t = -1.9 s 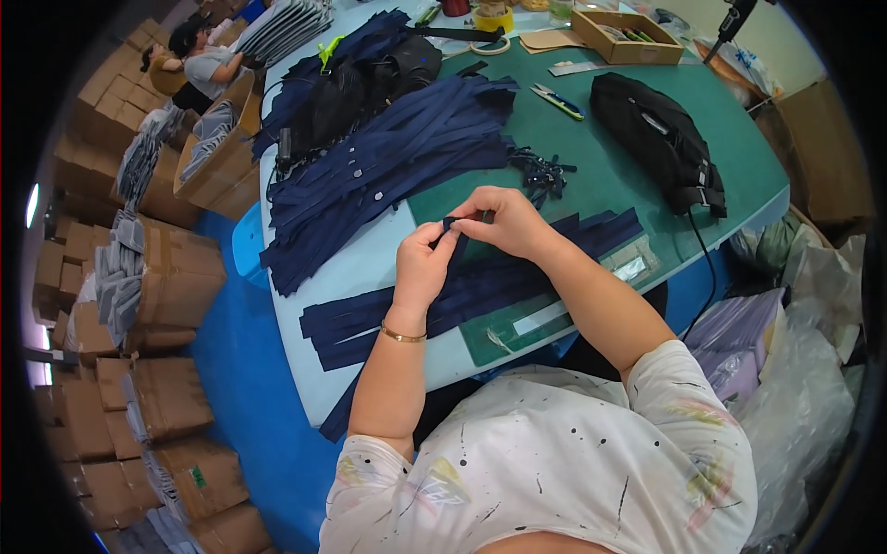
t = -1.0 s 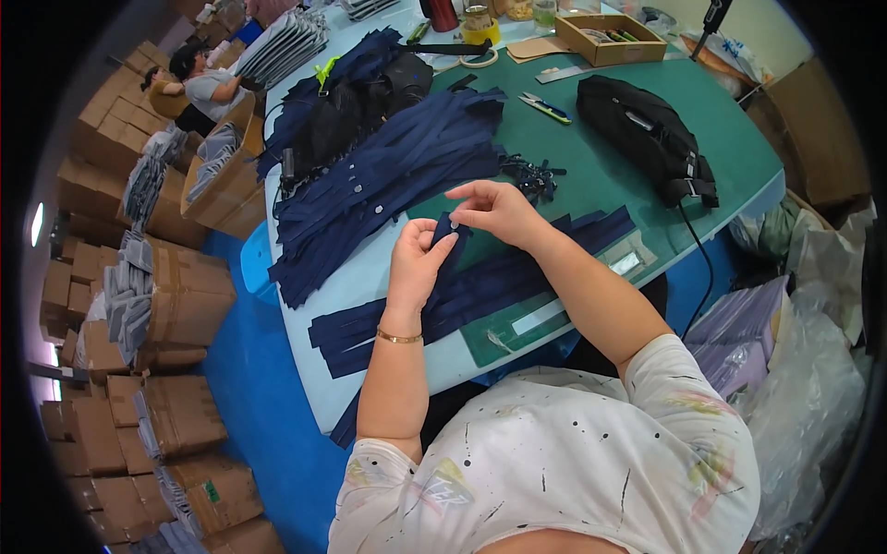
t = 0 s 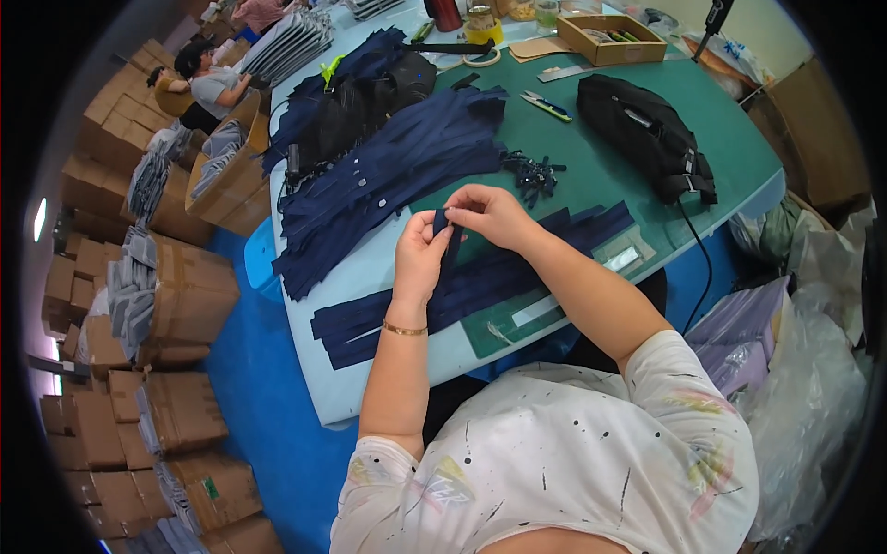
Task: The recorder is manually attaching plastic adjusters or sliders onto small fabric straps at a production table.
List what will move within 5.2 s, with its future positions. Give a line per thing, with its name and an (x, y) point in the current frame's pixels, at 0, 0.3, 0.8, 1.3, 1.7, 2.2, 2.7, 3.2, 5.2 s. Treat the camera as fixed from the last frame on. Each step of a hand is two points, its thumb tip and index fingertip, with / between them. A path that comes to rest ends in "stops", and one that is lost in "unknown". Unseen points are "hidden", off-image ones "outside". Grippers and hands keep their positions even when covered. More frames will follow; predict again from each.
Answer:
navy zipper strip: (448, 256) (444, 265) (444, 269) (444, 271) (442, 272) (442, 275) (444, 276) (445, 273) (452, 265)
left hand: (450, 226)/(448, 214) (445, 229)/(446, 216) (442, 223)/(444, 218) (444, 227)/(449, 229) (432, 218)/(436, 210) (424, 221)/(432, 214) (435, 225)/(440, 218) (439, 225)/(443, 217) (450, 233)/(459, 236)

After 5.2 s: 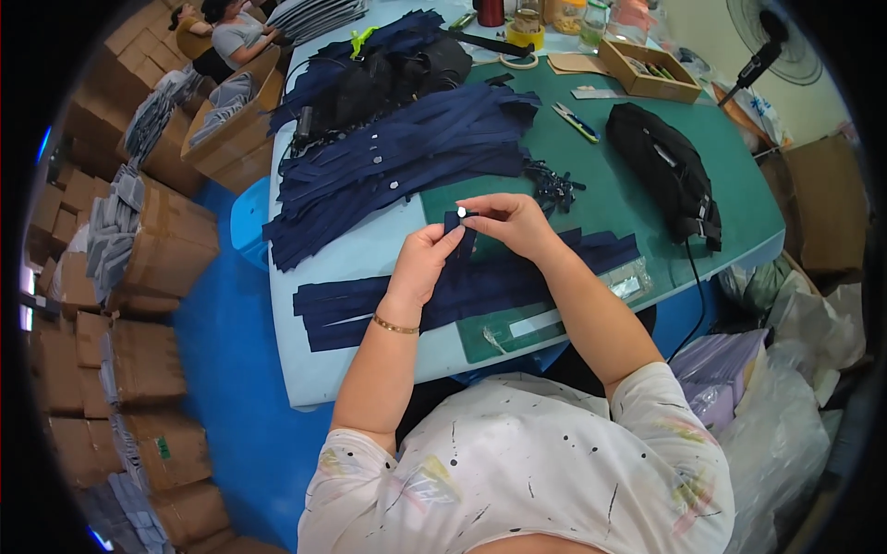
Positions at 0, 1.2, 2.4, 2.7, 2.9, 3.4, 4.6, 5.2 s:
navy zipper strip: (456, 263) (457, 260) (456, 294) (440, 332) (442, 332) (426, 151) hidden hidden
small zipper slider with dark pull: (462, 212) (466, 217) (483, 225) (469, 242) hidden hidden hidden hidden
navy zipper strip: hidden hidden hidden hidden hidden hidden (427, 312) (405, 328)
left hand: (459, 230)/(467, 235) (466, 230)/(466, 233) (475, 243)/(479, 237) (470, 251)/(472, 249) (464, 275)/(466, 276) (404, 212)/(396, 182) (518, 265)/(509, 254) (513, 280)/(514, 273)
right hand: (469, 224)/(460, 207) (471, 220)/(470, 215) (480, 232)/(483, 226) (476, 248)/(480, 246) (484, 235)/(485, 235) (529, 105)/(530, 107) (534, 258)/(536, 244) (532, 269)/(525, 260)

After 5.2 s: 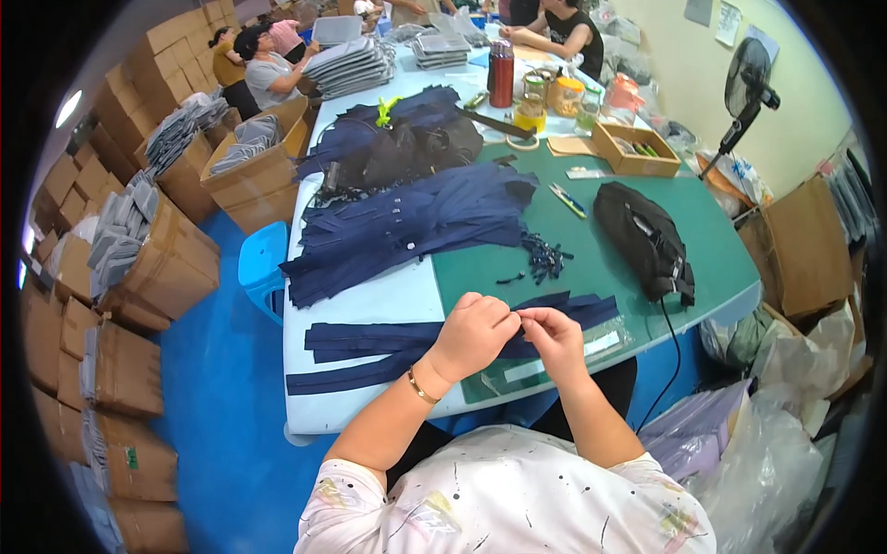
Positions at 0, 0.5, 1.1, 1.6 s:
navy zipper strip: (413, 364) (457, 335) (405, 360) (400, 364)
small zipper slider with dark pull: (510, 278) (510, 278) (495, 255) (454, 263)
left hand: (511, 327)/(512, 321) (455, 259)/(462, 262) (464, 277)/(466, 272) (463, 273)/(465, 259)
right hand: (527, 320)/(521, 312) (524, 284)/(521, 279) (509, 266)/(506, 261) (470, 263)/(467, 261)

